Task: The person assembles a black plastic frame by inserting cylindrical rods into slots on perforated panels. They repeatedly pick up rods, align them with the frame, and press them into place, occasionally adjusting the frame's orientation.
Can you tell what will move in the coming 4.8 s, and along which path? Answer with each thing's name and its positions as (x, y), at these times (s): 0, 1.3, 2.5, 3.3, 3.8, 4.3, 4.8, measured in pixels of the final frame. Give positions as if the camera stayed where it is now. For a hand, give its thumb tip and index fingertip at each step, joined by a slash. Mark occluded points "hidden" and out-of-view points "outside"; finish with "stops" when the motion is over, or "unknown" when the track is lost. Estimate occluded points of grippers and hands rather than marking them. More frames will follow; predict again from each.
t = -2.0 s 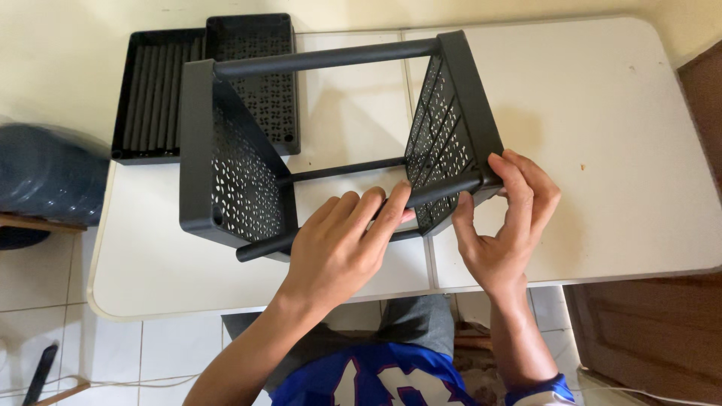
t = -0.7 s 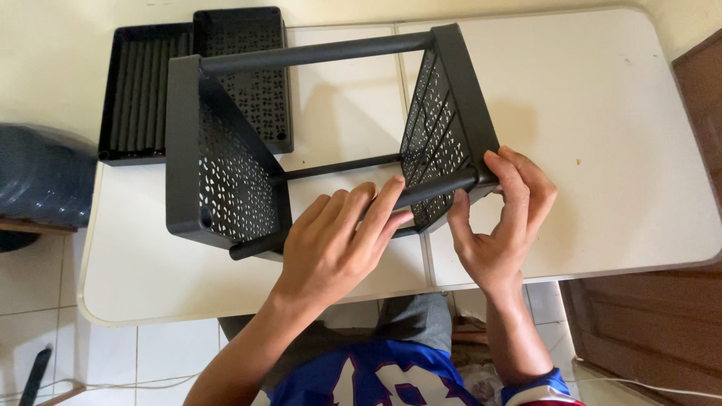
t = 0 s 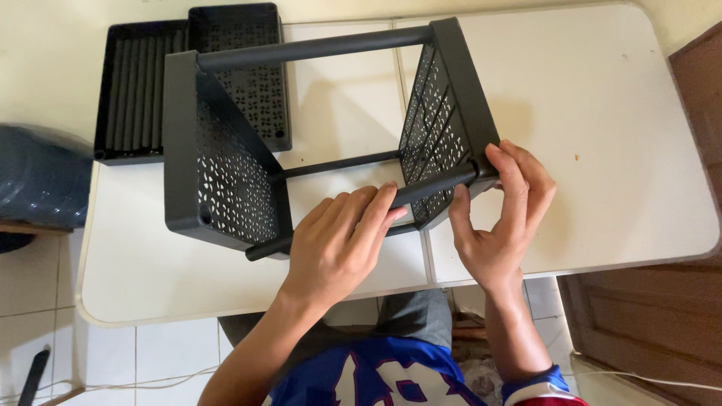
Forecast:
black cylindrical rod: (362, 212) (332, 224) (318, 245) (313, 255) (321, 258) (337, 265) (334, 257)
left hand: (401, 212)/(389, 182) (323, 243)/(317, 226) (294, 250)/(287, 233) (245, 264)/(241, 250) (251, 274)/(250, 262) (270, 297)/(266, 285) (298, 310)/(301, 299)
right hand: (462, 187)/(494, 149) (337, 293)/(343, 268) (355, 301)/(357, 278) (391, 265)/(393, 244) (396, 261)/(400, 239) (396, 248)/(404, 223) (348, 247)/(351, 227)

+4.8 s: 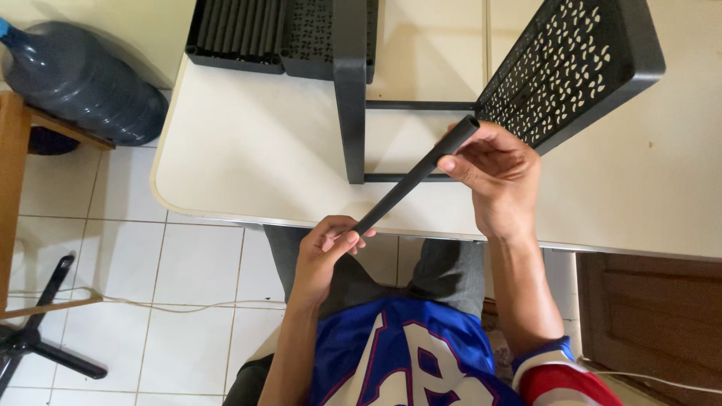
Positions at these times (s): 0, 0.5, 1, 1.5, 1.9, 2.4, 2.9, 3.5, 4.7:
black cylindrical rod: (413, 179) (382, 184) (358, 180) (272, 135) (221, 70) (228, 5) outside (253, 3) outside
left hand: (355, 234)/(358, 225) (366, 243)/(372, 236) (359, 254)/(359, 234) (291, 223)/(284, 206) (248, 155)/(243, 141) (239, 84)/(239, 79) (250, 62)/(248, 65) (258, 60)/(254, 67) (244, 52)/(246, 53)
right hand: (443, 161)/(454, 140) (392, 164)/(401, 129) (361, 163)/(371, 140) (279, 161)/(275, 131) (241, 106)/(240, 77) (251, 59)/(254, 38) (263, 57)/(269, 35) (272, 68)/(278, 43) (271, 70)/(279, 46)

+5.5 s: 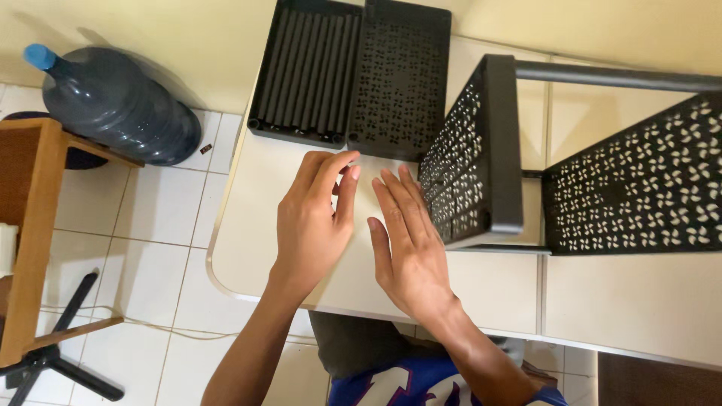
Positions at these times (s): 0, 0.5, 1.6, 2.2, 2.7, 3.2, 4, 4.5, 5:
black plastic rack frame with perforated panels: (558, 169) (558, 169) (543, 151) (574, 167) (598, 158) (589, 181) (566, 192) (554, 205) (550, 199)
black cylindrical rod: (626, 77) (626, 77) (602, 53) (641, 81) (680, 89) (649, 157) (583, 244) (559, 292) (556, 299)
left hand: (356, 172)/(355, 155) (465, 242)/(470, 220) (520, 143)/(500, 96) (521, 155)/(543, 123) (525, 165)/(545, 144) (518, 203)/(500, 163) (485, 247)/(471, 216) (465, 281)/(451, 261) (464, 282)/(451, 264)
right hand: (374, 223)/(379, 183) (471, 288)/(488, 253) (708, 183)/outside outside outside (716, 275)/outside (647, 291)/outside (573, 299)/(588, 277) (522, 290)/(527, 269)

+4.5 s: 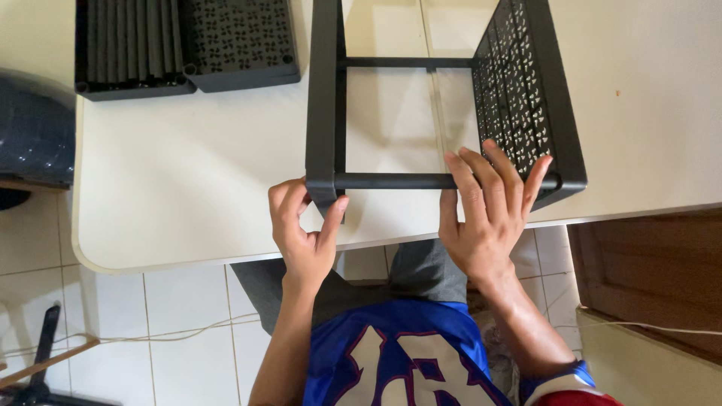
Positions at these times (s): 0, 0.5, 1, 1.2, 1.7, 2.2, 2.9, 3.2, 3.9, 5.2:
black plastic rack frame with perforated panels: (429, 99) (414, 91) (415, 87) (411, 88) (409, 89) (409, 91) (407, 88) (410, 92) (402, 87) (409, 90)
black cylindrical rod: (442, 180) (430, 181) (428, 172) (424, 171) (424, 174) (427, 177) (422, 170) (428, 175) (410, 162) (427, 172)
left hand: (345, 198)/(310, 179) (350, 201)/(320, 184) (345, 197)/(325, 180) (347, 204)/(335, 169) (351, 211)/(337, 171) (352, 214)/(336, 173) (352, 210)/(337, 171) (353, 216)/(339, 173) (350, 210)/(334, 170) (350, 210)/(336, 172)
right hand: (457, 182)/(452, 153) (407, 190)/(396, 166) (377, 186)/(387, 180) (367, 184)/(393, 194) (377, 189)/(396, 197) (378, 214)/(395, 200) (367, 183)/(394, 196) (378, 205)/(393, 196) (366, 194)/(374, 177) (377, 205)/(388, 191)

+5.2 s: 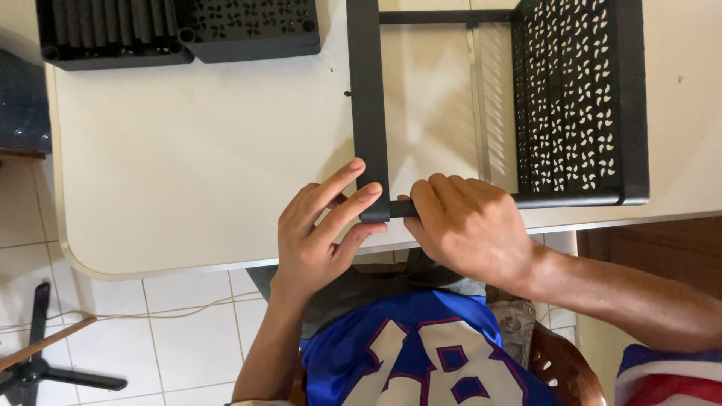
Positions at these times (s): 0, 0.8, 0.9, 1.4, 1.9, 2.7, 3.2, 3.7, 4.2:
left hand: (387, 226)/(376, 187) (387, 227)/(376, 188) (387, 228)/(376, 188) (384, 224)/(374, 185) (382, 224)/(374, 184) (381, 222)/(370, 183) (380, 225)/(371, 186) (375, 214)/(364, 177) (373, 211)/(363, 176)
right hand: (415, 218)/(432, 203) (409, 224)/(418, 202) (410, 226)/(417, 202) (406, 219)/(419, 190) (408, 219)/(421, 201) (404, 218)/(415, 193) (409, 222)/(415, 199) (413, 214)/(418, 195) (411, 225)/(417, 206)

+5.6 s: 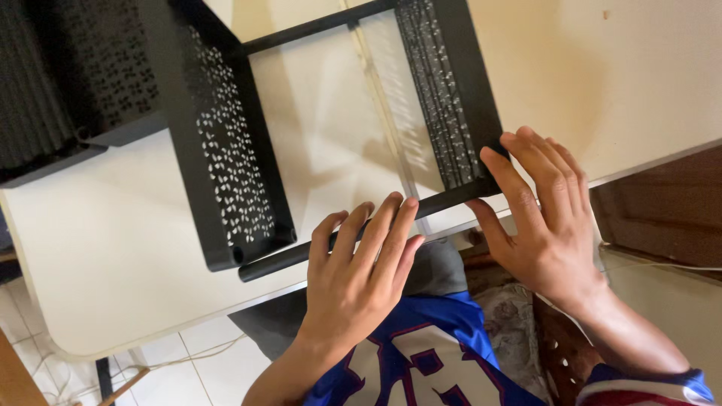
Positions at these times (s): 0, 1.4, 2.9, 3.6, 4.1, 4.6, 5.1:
left hand: (419, 240)/(407, 197) (413, 219)/(409, 192) (391, 216)/(396, 196) (405, 218)/(393, 197) (382, 211)/(391, 199) (386, 220)/(389, 199) (389, 224)/(389, 198)

